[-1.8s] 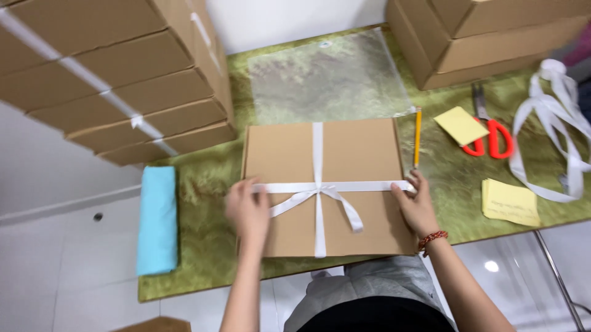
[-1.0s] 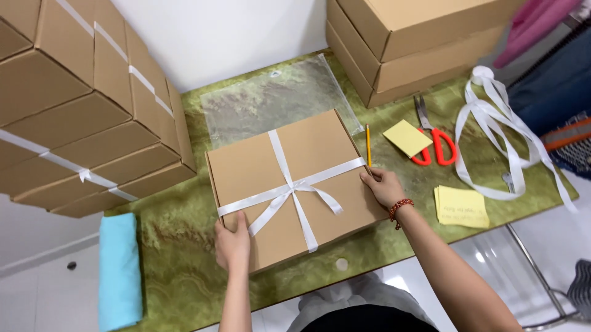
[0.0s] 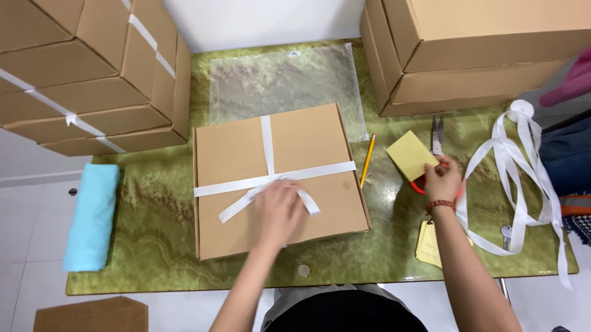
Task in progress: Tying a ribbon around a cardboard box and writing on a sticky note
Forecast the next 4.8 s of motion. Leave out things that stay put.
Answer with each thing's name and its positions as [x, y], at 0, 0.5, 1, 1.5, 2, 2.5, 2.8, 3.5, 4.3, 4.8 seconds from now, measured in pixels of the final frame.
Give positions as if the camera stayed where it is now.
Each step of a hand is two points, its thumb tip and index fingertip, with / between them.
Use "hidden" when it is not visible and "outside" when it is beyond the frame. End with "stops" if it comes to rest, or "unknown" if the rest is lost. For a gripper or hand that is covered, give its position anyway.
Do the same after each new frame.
yellow sticky note pad: [412, 155] [333, 199] [326, 203] [334, 182] [325, 172] [312, 173] stops
yellow pencil: [368, 161] [368, 161] [370, 154] [413, 162] [398, 210] [349, 163] [346, 153] [354, 155] stops
left hand: [295, 196]/[292, 187] [308, 210]/[307, 201] [326, 225]/[313, 197] [328, 204]/[330, 178] [314, 210]/[311, 191] [311, 213]/[311, 191] stops
right hand: [423, 167]/[434, 160] [352, 173]/[346, 167] [359, 176]/[367, 177] [386, 174]/[390, 170] [378, 183]/[372, 177] [319, 152]/[317, 155] [305, 151]/[317, 165] [317, 153]/[320, 165] stops

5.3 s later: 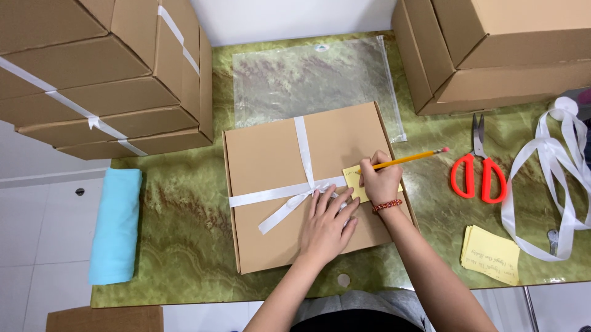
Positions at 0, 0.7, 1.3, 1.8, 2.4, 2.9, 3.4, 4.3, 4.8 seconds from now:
yellow pencil: [404, 160] [406, 163] [411, 162] [408, 162] [410, 161] [411, 160] [413, 162] [413, 161] [420, 159]
right hand: [367, 160]/[369, 172] [368, 159]/[370, 170] [372, 158]/[374, 170] [372, 160]/[374, 172] [373, 159]/[375, 171] [375, 158]/[376, 170] [377, 158]/[376, 170] [378, 155]/[377, 166] [384, 152]/[383, 163]

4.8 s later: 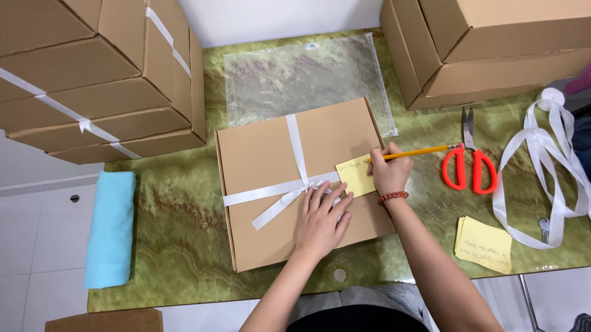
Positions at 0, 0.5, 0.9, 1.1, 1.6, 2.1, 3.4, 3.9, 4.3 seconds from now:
yellow pencil: [412, 153] [411, 153] [411, 154] [409, 155] [413, 150] [421, 152] [419, 152] [423, 152] [426, 153]
right hand: [376, 148]/[375, 159] [371, 147]/[372, 161] [378, 151]/[377, 161] [377, 150]/[377, 161] [379, 152]/[379, 160] [382, 143]/[384, 155] [384, 147]/[383, 158] [386, 147]/[385, 158] [390, 147]/[388, 156]

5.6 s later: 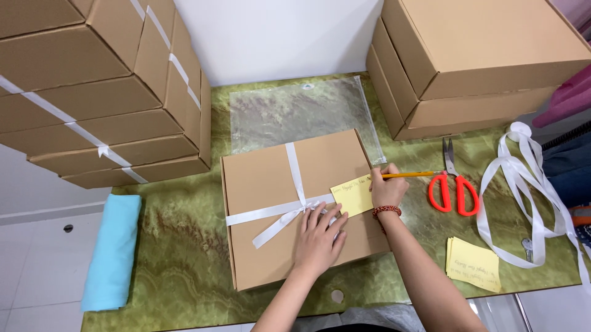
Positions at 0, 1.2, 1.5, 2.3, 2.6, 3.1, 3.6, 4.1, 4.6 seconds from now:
yellow pencil: [410, 174] [381, 183] [381, 184] [383, 183] [390, 182] [404, 189] [396, 193] [380, 174] [380, 175]
right hand: [378, 171]/[381, 182] [348, 182]/[351, 193] [348, 183]/[352, 194] [350, 181]/[353, 193] [352, 179]/[354, 191] [366, 175]/[368, 188] [354, 174]/[357, 177] [345, 176]/[349, 186] [346, 179]/[349, 188]

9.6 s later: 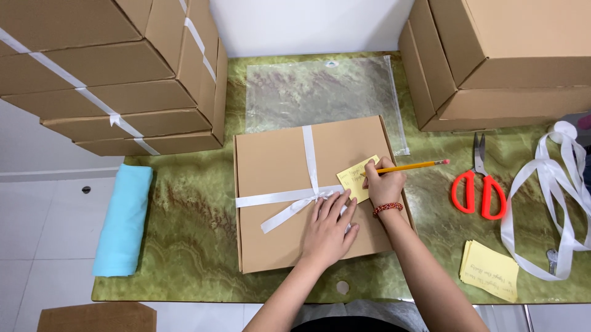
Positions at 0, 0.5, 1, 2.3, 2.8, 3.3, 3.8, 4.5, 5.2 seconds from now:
yellow pencil: [406, 167] [418, 166] [415, 169] [417, 170] [417, 170] [419, 173] [419, 173] [422, 173] [449, 176]
left hand: [356, 228]/[355, 201] [357, 227]/[355, 201] [357, 228]/[355, 202] [357, 227]/[355, 201] [357, 227]/[356, 202] [357, 227]/[356, 201] [357, 227]/[356, 201] [356, 228]/[355, 203] [374, 204]/[364, 193]
right hand: [371, 163]/[371, 176] [381, 162]/[381, 173] [379, 163]/[379, 174] [383, 160]/[381, 173] [384, 163]/[383, 176] [386, 159]/[385, 172] [390, 160]/[387, 173] [391, 161]/[387, 173] [426, 188]/[437, 192]

